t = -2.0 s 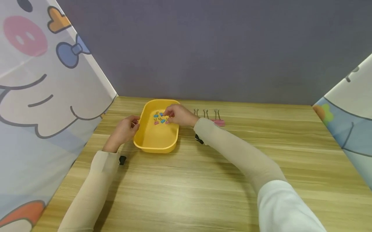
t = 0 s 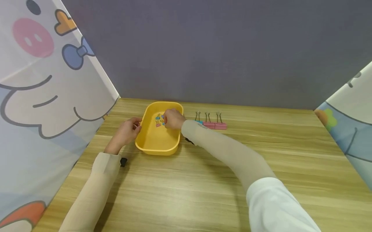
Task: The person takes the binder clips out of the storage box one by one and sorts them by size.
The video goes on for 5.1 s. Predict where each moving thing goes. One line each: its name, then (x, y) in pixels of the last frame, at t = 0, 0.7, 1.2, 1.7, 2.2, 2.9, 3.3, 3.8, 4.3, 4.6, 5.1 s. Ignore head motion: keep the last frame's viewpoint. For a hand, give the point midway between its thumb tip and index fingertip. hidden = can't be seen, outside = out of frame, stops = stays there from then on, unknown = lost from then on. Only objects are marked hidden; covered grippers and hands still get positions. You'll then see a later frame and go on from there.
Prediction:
right hand: (163, 126) (170, 114) (190, 118) (200, 136) (196, 143) (193, 142) (195, 129) (190, 127) (179, 123) (172, 122) (166, 122)

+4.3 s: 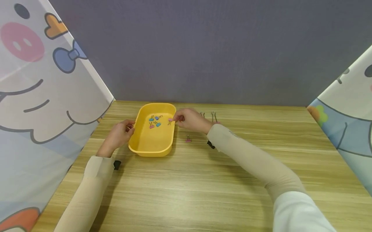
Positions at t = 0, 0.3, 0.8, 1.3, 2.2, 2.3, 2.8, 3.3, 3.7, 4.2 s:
right hand: (173, 123) (166, 123) (160, 123) (156, 124) (155, 124) (155, 124) (156, 126) (156, 127) (156, 128) (153, 126)

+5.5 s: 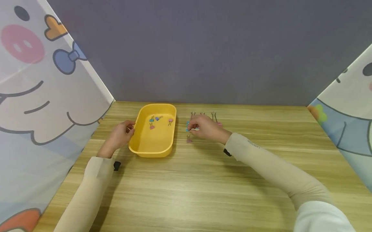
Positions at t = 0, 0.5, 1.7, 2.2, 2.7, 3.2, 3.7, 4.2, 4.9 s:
small blue binder clip: (188, 130) (197, 137) (194, 142) stops
right hand: (188, 133) (198, 140) (191, 138) (182, 131) (180, 130) (167, 127) (156, 125) (150, 126) (147, 128)

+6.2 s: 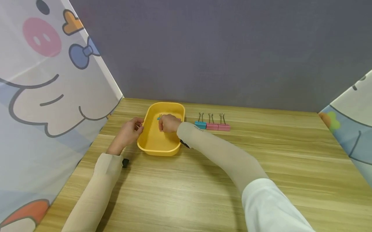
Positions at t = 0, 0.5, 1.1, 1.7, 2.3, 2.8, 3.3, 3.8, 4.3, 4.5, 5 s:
small pink binder clip: (161, 130) (162, 129) (164, 127) (189, 126) (208, 137) (208, 142) (210, 142) (210, 143) (210, 143) (210, 143) hidden
right hand: (160, 132) (159, 131) (163, 129) (188, 130) (208, 139) (208, 147) (208, 142) (200, 132) (188, 122) (185, 120) (172, 119)

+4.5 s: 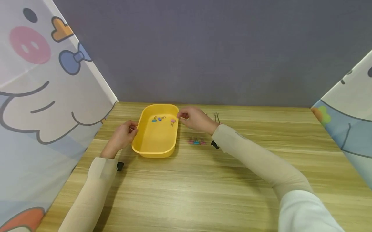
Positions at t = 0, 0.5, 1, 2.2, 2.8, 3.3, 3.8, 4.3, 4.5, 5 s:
small pink binder clip: (173, 122) (173, 122) hidden hidden (158, 129) (158, 132) (156, 133) hidden hidden hidden
right hand: (177, 120) (165, 120) (162, 121) (161, 128) (153, 130) (156, 133) stops

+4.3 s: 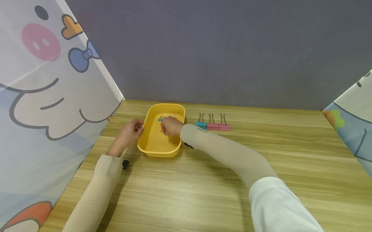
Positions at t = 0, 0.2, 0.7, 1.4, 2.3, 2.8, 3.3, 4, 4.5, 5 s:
small pink binder clip: hidden hidden hidden (181, 129) (216, 140) (216, 144) (216, 144) (216, 144) hidden hidden
right hand: (162, 135) (163, 137) (161, 134) (180, 131) (215, 143) (216, 147) (212, 139) (192, 122) (177, 119) (168, 120)

